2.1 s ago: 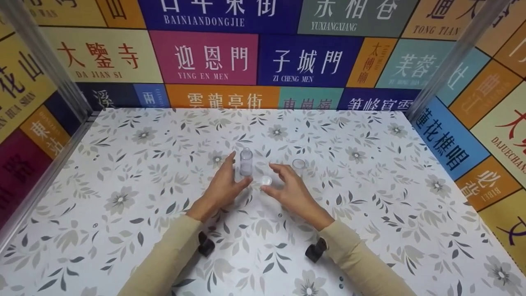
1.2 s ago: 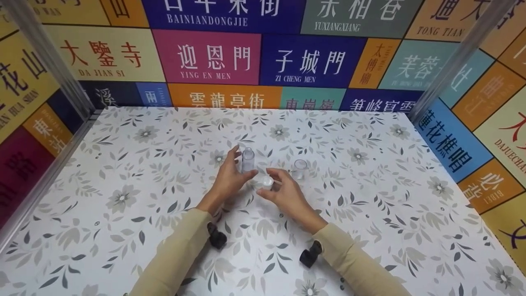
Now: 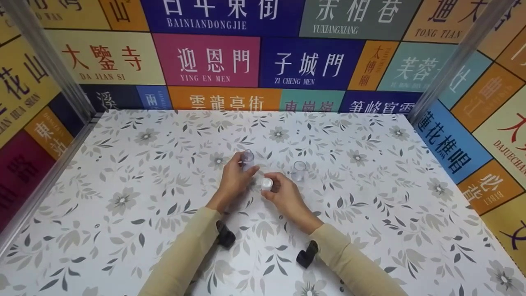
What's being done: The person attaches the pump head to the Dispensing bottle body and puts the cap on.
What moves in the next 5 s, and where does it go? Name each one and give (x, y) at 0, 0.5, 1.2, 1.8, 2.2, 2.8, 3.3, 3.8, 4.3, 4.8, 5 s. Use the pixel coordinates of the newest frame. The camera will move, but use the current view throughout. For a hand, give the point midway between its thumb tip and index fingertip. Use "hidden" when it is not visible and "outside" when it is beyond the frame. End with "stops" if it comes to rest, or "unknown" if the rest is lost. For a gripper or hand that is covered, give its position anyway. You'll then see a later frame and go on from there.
white pump head: (266, 184) (267, 183) (265, 183) (264, 180) (264, 176) (260, 173) (261, 168) (263, 160) (260, 155) (259, 151) (258, 149)
right hand: (269, 181) (269, 180) (268, 181) (267, 178) (267, 173) (264, 170) (262, 163) (263, 155) (263, 150) (262, 141) (263, 143)

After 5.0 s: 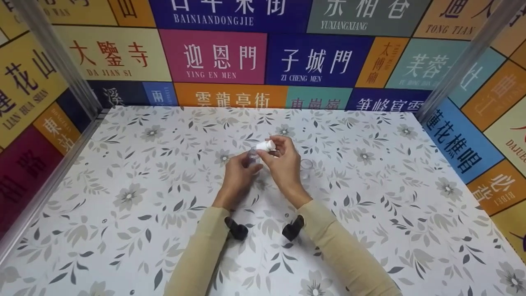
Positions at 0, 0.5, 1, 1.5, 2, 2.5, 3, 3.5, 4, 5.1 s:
white pump head: (265, 146) (259, 144) (256, 143) stops
right hand: (269, 140) (261, 135) (258, 134) (258, 138) (258, 140) (258, 141) (260, 135) stops

